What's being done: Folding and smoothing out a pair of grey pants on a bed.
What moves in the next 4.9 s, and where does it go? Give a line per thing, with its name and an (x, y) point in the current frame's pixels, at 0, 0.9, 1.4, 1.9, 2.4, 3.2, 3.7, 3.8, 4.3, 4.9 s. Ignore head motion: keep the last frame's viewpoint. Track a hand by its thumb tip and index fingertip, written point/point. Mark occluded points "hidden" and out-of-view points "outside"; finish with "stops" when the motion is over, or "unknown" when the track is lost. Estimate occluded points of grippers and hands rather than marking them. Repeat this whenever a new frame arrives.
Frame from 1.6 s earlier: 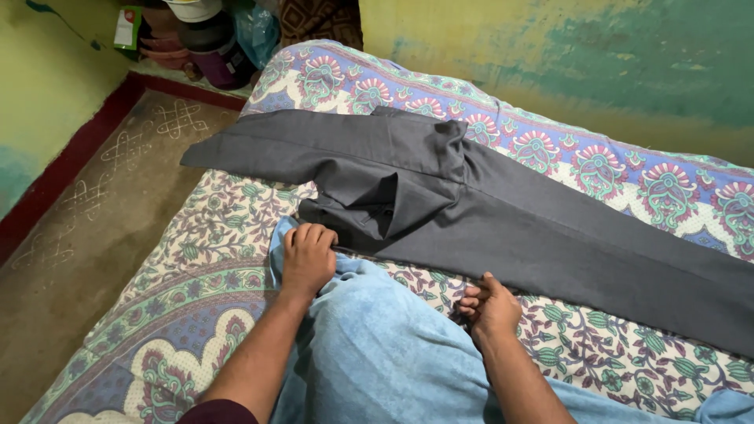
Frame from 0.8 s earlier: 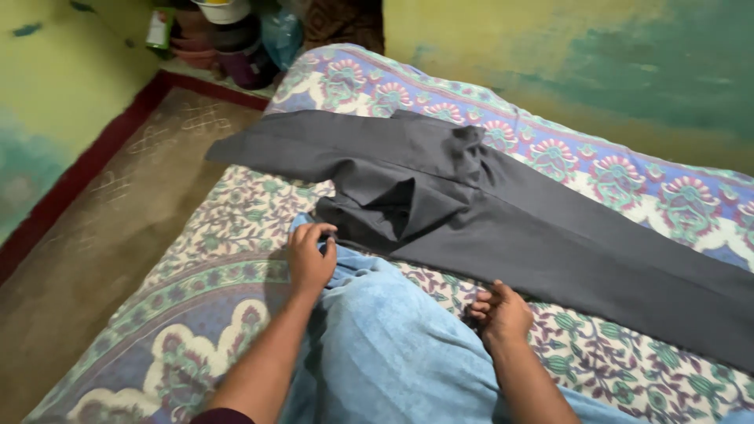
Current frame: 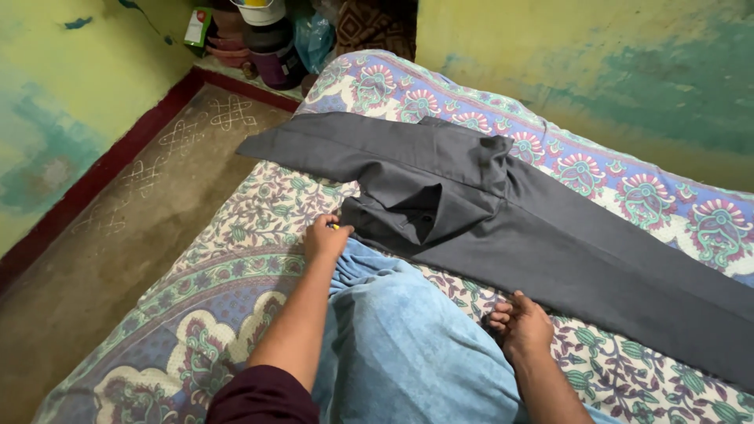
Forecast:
left hand: (349, 229)/(337, 224) (455, 250)/(455, 238) (469, 244)/(471, 226) (503, 255)/(509, 228) (513, 276)/(515, 232) (474, 289)/(485, 273) (477, 275)/(479, 271) (475, 276)/(476, 272) (493, 289)/(502, 256) (491, 289)/(497, 253)
right hand: (521, 293)/(515, 295) (507, 291)/(507, 299) (508, 295)/(508, 303) (506, 298)/(504, 306) (505, 299)/(505, 306) (613, 334)/(603, 334) (617, 340)/(616, 342) (617, 341)/(618, 344) (514, 317)/(529, 289) (519, 313)/(546, 292)

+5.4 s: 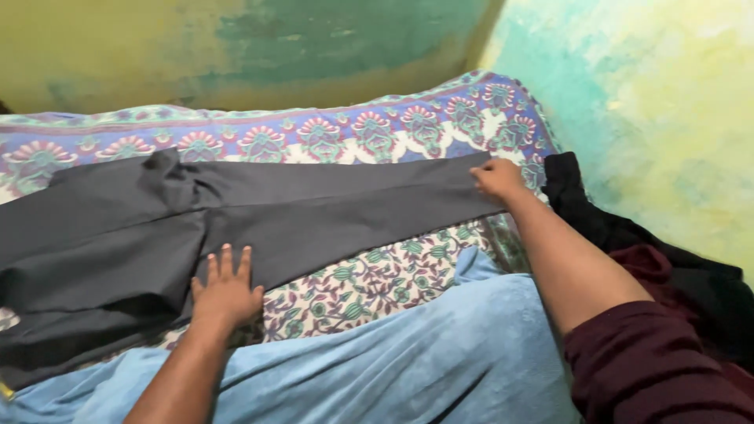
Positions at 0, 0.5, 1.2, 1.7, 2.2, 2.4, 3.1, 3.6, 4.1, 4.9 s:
left hand: (259, 290)/(245, 252) (282, 288)/(276, 265) (292, 248)/(276, 221) (304, 240)/(272, 210) (305, 238)/(274, 209) (305, 238)/(274, 208) (303, 242)/(270, 210) (308, 239)/(276, 207) (315, 200)/(296, 173) (304, 227)/(287, 188)
right hand: (468, 175)/(474, 181) (506, 199)/(502, 195) (452, 175)/(455, 162) (397, 197)/(399, 168) (426, 182)/(433, 153) (436, 182)/(446, 156) (372, 215)/(368, 183) (455, 179)/(468, 153) (456, 188)/(467, 165) (455, 179)/(467, 155)

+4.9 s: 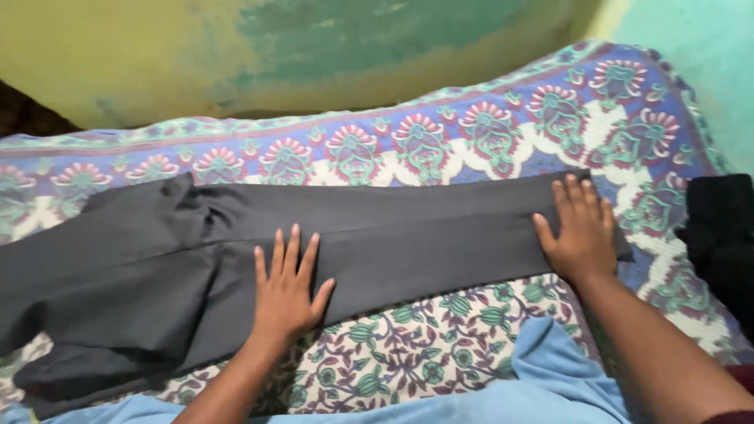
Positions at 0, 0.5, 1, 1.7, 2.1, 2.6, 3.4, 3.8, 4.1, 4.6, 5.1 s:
left hand: (331, 279)/(309, 233) (334, 288)/(314, 242) (332, 291)/(314, 244) (333, 289)/(314, 244) (334, 290)/(316, 244) (335, 289)/(318, 242) (334, 289)/(317, 242) (339, 286)/(318, 241) (340, 288)/(326, 242) (347, 237)/(328, 197) (352, 234)/(350, 200)
right hand: (540, 219)/(562, 183) (510, 218)/(536, 178) (476, 227)/(484, 187) (581, 185)/(591, 188) (590, 185)/(596, 191) (537, 196)/(539, 167) (537, 194)/(565, 162) (530, 211)/(567, 176) (523, 235)/(554, 197) (525, 240)/(554, 203) (525, 240)/(554, 204)

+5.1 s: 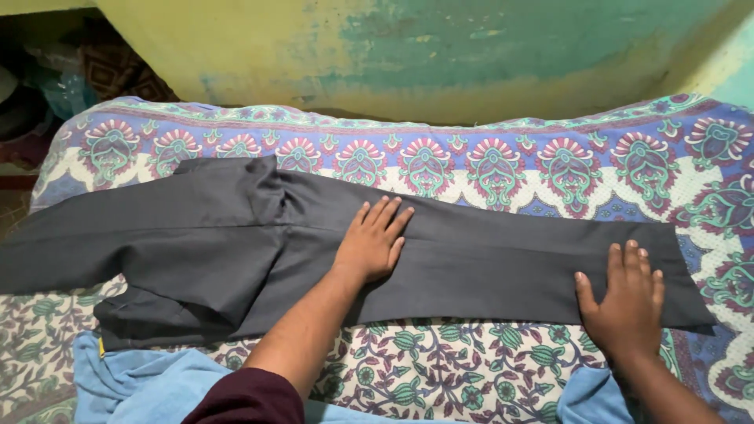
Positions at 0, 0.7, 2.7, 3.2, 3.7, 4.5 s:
grey pants: (303, 249) (303, 249) (303, 249) (318, 220) (235, 249) (340, 261)
left hand: (404, 239)/(408, 206) (446, 246)/(441, 205) (170, 248)/(155, 239) (103, 242)/(98, 247) outside (248, 296)/(247, 281)
right hand: (582, 280)/(620, 248) (578, 278)/(616, 247) (571, 273)/(581, 256) unknown

